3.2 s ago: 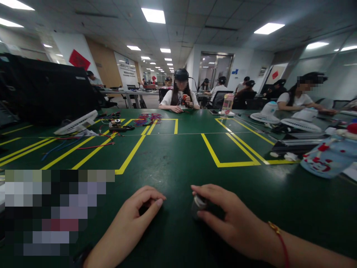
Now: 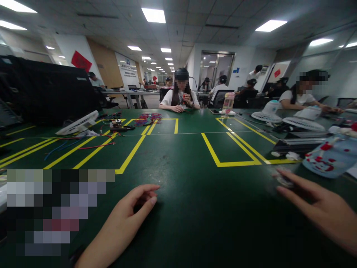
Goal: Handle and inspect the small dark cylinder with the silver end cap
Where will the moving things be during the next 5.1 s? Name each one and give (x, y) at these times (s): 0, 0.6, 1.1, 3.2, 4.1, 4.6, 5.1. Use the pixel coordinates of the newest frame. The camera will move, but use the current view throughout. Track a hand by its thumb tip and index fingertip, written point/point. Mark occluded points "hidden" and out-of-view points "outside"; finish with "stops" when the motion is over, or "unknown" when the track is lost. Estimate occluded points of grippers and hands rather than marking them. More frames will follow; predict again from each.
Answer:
small dark cylinder with silver end cap: (282, 181) (197, 199) (202, 200) hidden (198, 200) (214, 198) (295, 184)
tiny metal ring: hidden hidden (191, 204) hidden (196, 186) (188, 207) (188, 207)
left hand: (156, 196)/(160, 187) (194, 196)/(199, 194) (187, 205)/(193, 205) (161, 199)/(167, 201) (193, 188)/(197, 190) (182, 203)/(188, 195) (155, 199)/(161, 190)
right hand: (281, 190)/(278, 174) (198, 213)/(195, 192) (202, 213)/(194, 189) unknown

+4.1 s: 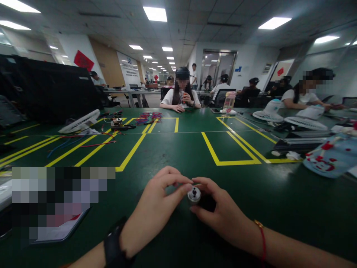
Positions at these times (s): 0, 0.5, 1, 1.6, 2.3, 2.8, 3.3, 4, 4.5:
small dark cylinder with silver end cap: (194, 197) (210, 195) (291, 182) (291, 182) (291, 182) (275, 182) (191, 199) (201, 198) (300, 184)
tiny metal ring: (193, 183) (186, 204) (186, 204) hidden hidden hidden (192, 195) (189, 202) (187, 203)
left hand: (191, 186)/(194, 188) (180, 200)/(186, 193) (153, 196)/(159, 188) (154, 197)/(158, 187) (153, 196)/(157, 187) (154, 193)/(159, 188) (166, 199)/(170, 192) (188, 204)/(192, 202) (149, 198)/(152, 194)
right hand: (194, 209)/(192, 182) (211, 204)/(206, 180) (281, 187)/(291, 166) (247, 179)/(241, 172) unknown

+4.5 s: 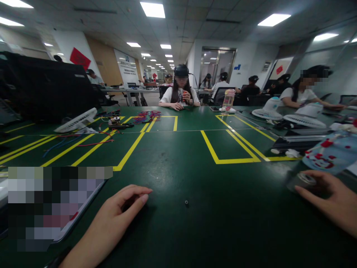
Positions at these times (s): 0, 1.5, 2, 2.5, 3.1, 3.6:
small dark cylinder with silver end cap: (301, 182) (298, 186) (298, 186) (244, 193) (194, 199) (198, 200)
left hand: (147, 198)/(151, 194) (152, 201)/(156, 199) (152, 201)/(156, 199) (152, 200)/(156, 200) (185, 196)/(190, 194) (186, 207)/(190, 207)

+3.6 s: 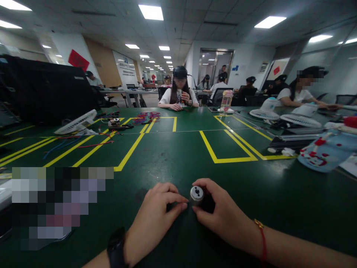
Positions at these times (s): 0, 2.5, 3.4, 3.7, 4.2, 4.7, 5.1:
small dark cylinder with silver end cap: (196, 197) (273, 178) (190, 198) (191, 199) (234, 186) (254, 183) (267, 181)
tiny metal ring: (188, 203) hidden (187, 185) (183, 200) (183, 205) (183, 205) hidden
left hand: (185, 204)/(189, 203) (155, 199)/(160, 195) (183, 187)/(187, 191) (181, 201)/(186, 205) (174, 203)/(181, 197) (161, 201)/(168, 198) (162, 202)/(168, 200)
right hand: (198, 208)/(193, 188) (273, 181)/(270, 167) (190, 213)/(188, 183) (191, 211)/(188, 188) (233, 190)/(233, 171) (241, 189)/(242, 167) (191, 205)/(189, 205)

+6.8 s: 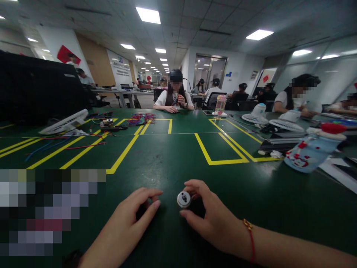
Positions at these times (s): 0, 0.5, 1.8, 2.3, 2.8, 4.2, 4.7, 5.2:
small dark cylinder with silver end cap: (184, 201) (186, 201) (274, 181) (274, 181) (271, 181) (232, 183) (268, 182) (268, 182)
tiny metal ring: (184, 197) hidden hidden hidden hidden (170, 210) stops
left hand: (160, 201)/(165, 194) (183, 192)/(187, 199) (146, 200)/(151, 197) (149, 201)/(153, 199) (148, 203)/(153, 202) (161, 206)/(167, 194) (148, 202)/(151, 195) (152, 204)/(157, 199)
right hand: (185, 216)/(184, 184) (186, 218)/(184, 195) (177, 219)/(172, 209) (283, 172)/(280, 172) (278, 182)/(275, 168) (232, 190)/(233, 173) unknown

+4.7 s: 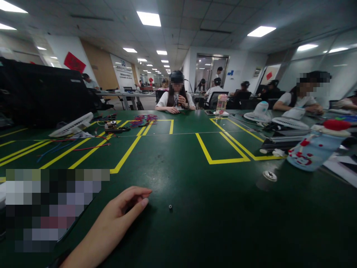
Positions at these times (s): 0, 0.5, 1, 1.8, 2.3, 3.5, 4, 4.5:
small dark cylinder with silver end cap: (267, 180) (267, 180) (215, 191) (191, 200) (192, 200) hidden hidden (236, 181)
left hand: (148, 199)/(152, 194) (153, 201)/(158, 197) (168, 208)/(173, 201) (188, 193)/(194, 195) (189, 196)/(197, 200) (170, 206)/(174, 187) (154, 182)/(157, 176) (156, 183)/(156, 176)

